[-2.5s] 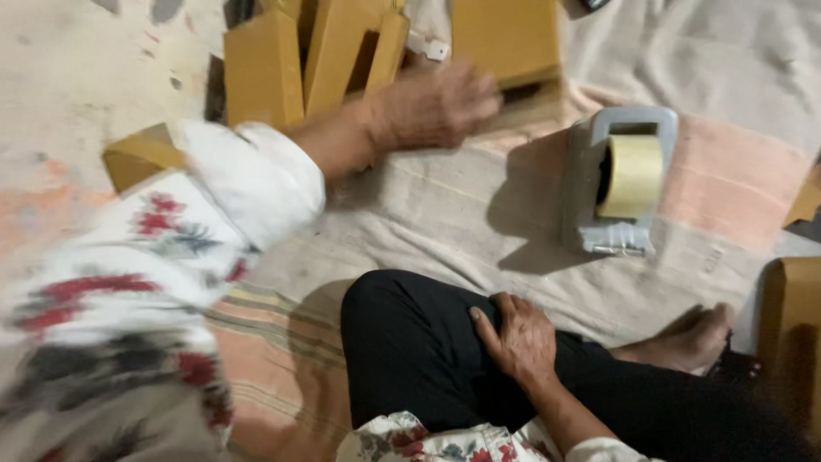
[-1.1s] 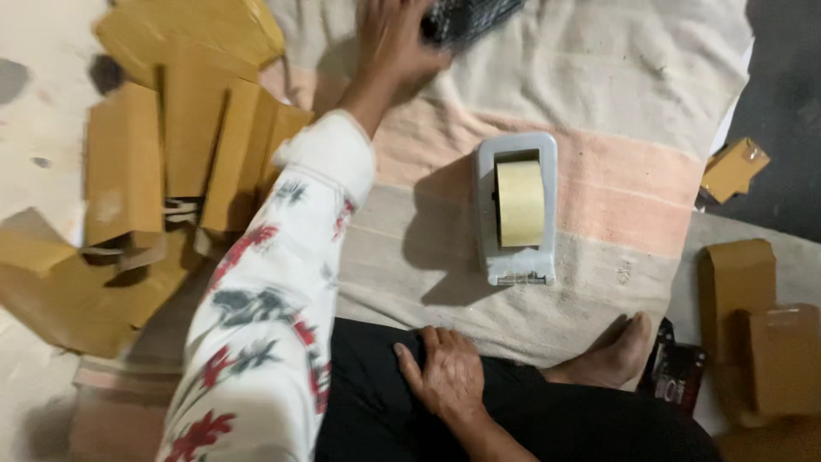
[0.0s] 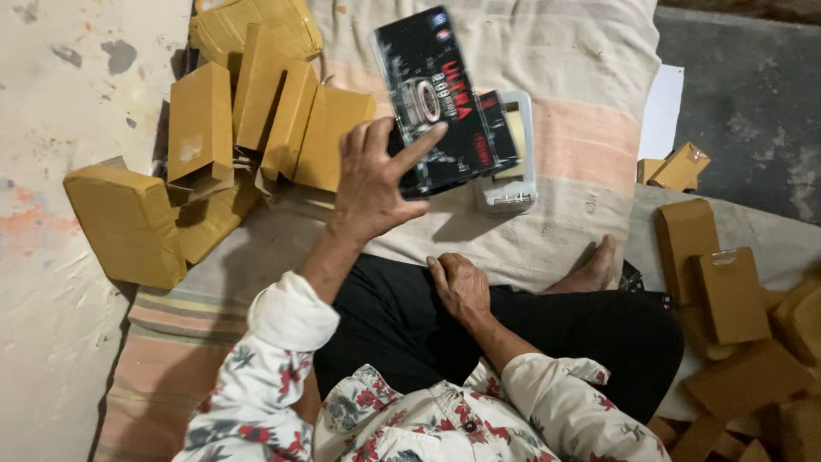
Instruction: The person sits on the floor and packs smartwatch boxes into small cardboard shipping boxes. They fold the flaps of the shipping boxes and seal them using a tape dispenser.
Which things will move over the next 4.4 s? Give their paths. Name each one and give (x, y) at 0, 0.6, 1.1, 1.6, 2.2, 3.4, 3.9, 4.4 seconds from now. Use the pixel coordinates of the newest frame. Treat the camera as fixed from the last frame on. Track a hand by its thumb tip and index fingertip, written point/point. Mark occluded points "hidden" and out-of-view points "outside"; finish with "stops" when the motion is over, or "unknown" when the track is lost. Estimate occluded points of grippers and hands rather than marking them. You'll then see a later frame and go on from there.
black ULTRA smartwatch box: (485, 144) (430, 291) (412, 183) (418, 164) (426, 173) (397, 161) stops
black ULTRA smartwatch box: (430, 98) (512, 252) (573, 159) (585, 150) stops
white tray with smartwatch and orange strap: hidden hidden hidden hidden hidden (461, 143) (463, 158) (498, 157)
left hand: (423, 208)/(440, 134) (404, 318)/(456, 258) (416, 233)/(394, 181) (415, 182)/(407, 193) (429, 196)/(419, 207) (398, 186)/(414, 171) (390, 180)/(412, 171) (414, 147)/(437, 158)
right hand: (437, 263)/(442, 267) (553, 211)/(550, 209) (607, 127)/(614, 127) (425, 210)/(426, 193) (432, 212)/(431, 200) (463, 185)/(461, 176) (474, 167)/(552, 120) (406, 241)/(438, 169)

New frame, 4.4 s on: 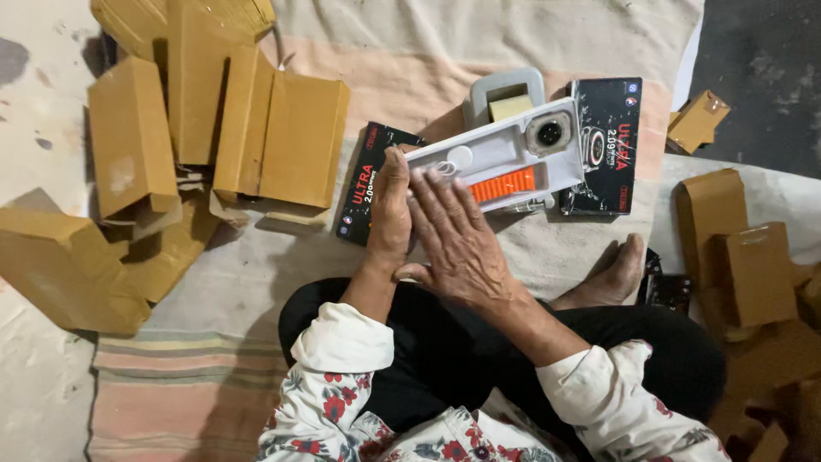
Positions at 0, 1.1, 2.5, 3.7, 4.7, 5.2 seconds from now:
black ULTRA smartwatch box: (372, 180) (372, 180) (372, 180) (416, 206) (473, 144) (452, 155)
white tray with smartwatch and orange strap: (494, 160) (464, 209) (483, 184) (536, 146) (517, 175) hidden
left hand: (391, 159)/(421, 165) (434, 166)/(436, 176) (423, 182)/(437, 154) (423, 226)/(430, 159) (456, 222)/(460, 130) (445, 233)/(449, 139)
right hand: (396, 272)/(423, 184) (514, 195)/(530, 186) (511, 212)/(506, 201) (536, 180)/(524, 170) (479, 192)/(474, 183) (465, 216)/(452, 183)

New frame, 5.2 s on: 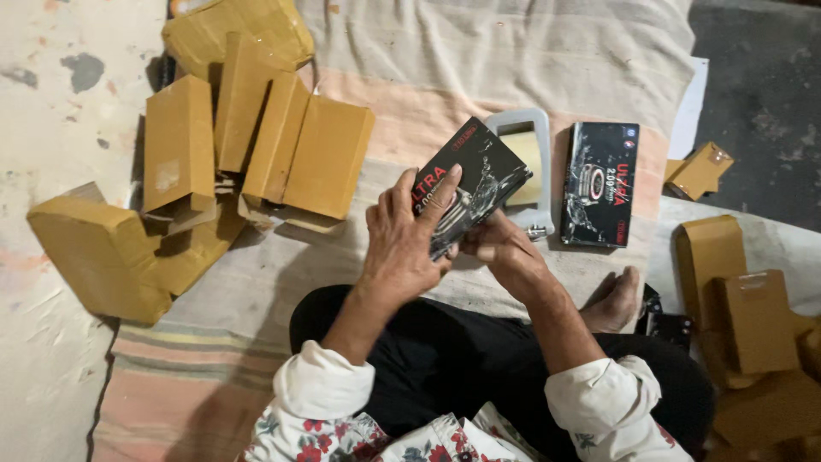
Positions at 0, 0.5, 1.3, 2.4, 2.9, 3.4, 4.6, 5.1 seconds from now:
small brown cardboard shipping box: (327, 159) (327, 159) (413, 265) (451, 219) (417, 223) (376, 214) (385, 244) (394, 221)
black ULTRA smartwatch box: (464, 184) (424, 164) (427, 159) (427, 159) (427, 159) (457, 144) (412, 145) (419, 188)
left hand: (454, 255)/(462, 168) (449, 218)/(389, 154) (398, 252)/(446, 235) (440, 228)/(416, 183) (378, 204)/(374, 192) (346, 191)/(348, 179) (364, 178)/(385, 178) (384, 187)/(389, 178)
right hand: (473, 240)/(463, 209) (459, 223)/(480, 185) (454, 272)/(462, 213) (477, 232)/(484, 189) (469, 206)/(450, 201) (464, 174)/(478, 170) (432, 184)/(462, 95) (439, 217)/(436, 183)

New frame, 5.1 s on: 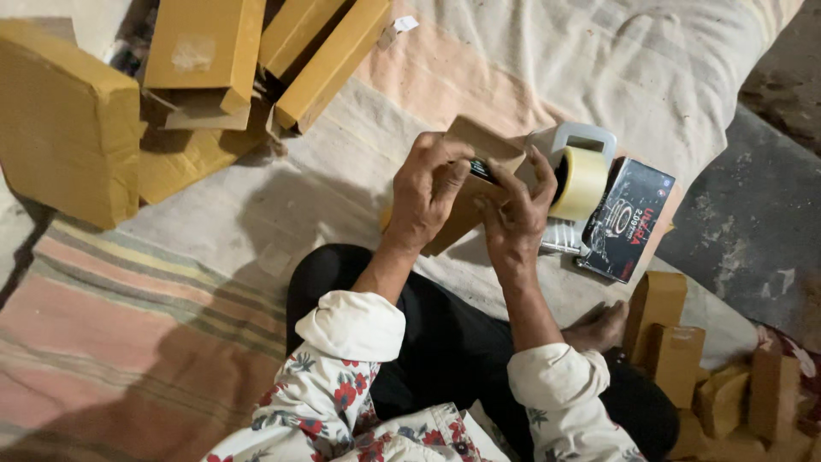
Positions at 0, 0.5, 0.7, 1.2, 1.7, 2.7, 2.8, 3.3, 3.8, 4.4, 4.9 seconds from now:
small brown cardboard shipping box: (464, 199) (468, 194) (467, 200) (460, 202) (460, 216) (448, 235) (445, 233) (439, 223) (438, 224) (444, 224) (493, 222)
left hand: (462, 157)/(459, 147) (453, 146)/(443, 125) (452, 145)/(449, 116) (458, 145)/(459, 141) (479, 187)/(471, 161) (502, 228)/(519, 216) (506, 227)/(511, 217) (511, 225)/(510, 217) (498, 214)/(514, 214) (500, 212)/(519, 214) (502, 217)/(519, 185)
right hand: (470, 203)/(488, 170) (516, 176)/(523, 155) (508, 176)/(509, 156) (503, 179)/(496, 164) (490, 221)/(500, 196) (564, 234)/(558, 236) (565, 234)/(558, 236) (565, 264)/(558, 276) (551, 282)/(537, 293) (541, 286)/(532, 297) (509, 296)/(498, 307)

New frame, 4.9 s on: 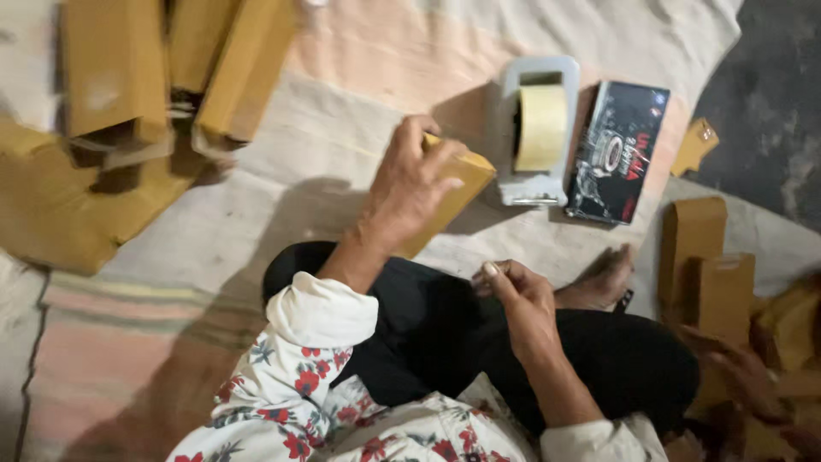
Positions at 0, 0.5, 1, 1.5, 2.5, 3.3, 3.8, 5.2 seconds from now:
small brown cardboard shipping box: (443, 190) (249, 407) outside outside (312, 341) (311, 427) (354, 364) (354, 424)
left hand: (454, 183)/(460, 143) (287, 407)/(210, 429) outside outside (242, 375)/(223, 340) (201, 417)/(231, 344) (310, 434)/(282, 377) (372, 409)/(335, 355)
right hand: (487, 264)/(480, 277) outside outside (347, 446)/(359, 438) (401, 323)/(392, 286) (359, 447)/outside (471, 318)/(446, 286) (393, 365)/(377, 317)

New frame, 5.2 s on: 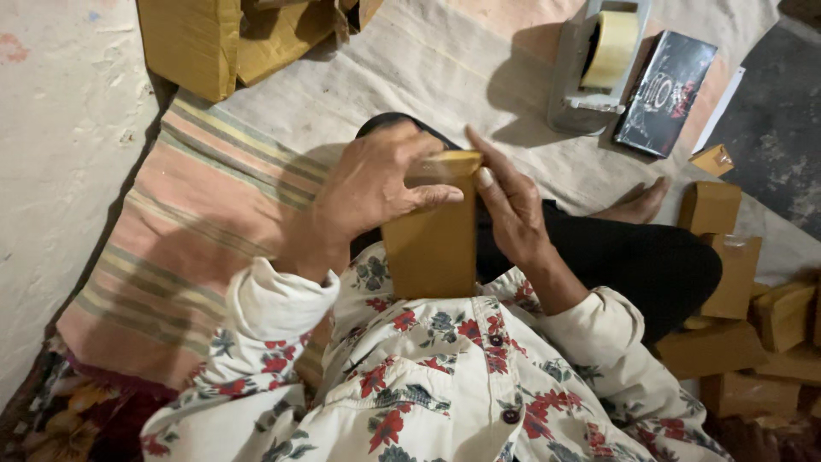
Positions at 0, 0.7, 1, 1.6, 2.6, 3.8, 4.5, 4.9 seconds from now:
small brown cardboard shipping box: (431, 225) (481, 142) (503, 51) (505, 56) (507, 12) (490, 68) (502, 51) (490, 57)
left hand: (459, 197)/(437, 148) (418, 101)/(404, 87) outside (496, 14)/(468, 12) outside/(463, 3) (478, 32)/(463, 29) (493, 3)/outside (493, 0)/outside
right hand: (481, 172)/(475, 132) (558, 138)/(549, 130) (577, 43)/(564, 51) (541, 13)/(551, 26) outside/(520, 9) (517, 71)/(548, 66) (492, 35)/outside (473, 127)/(510, 77)

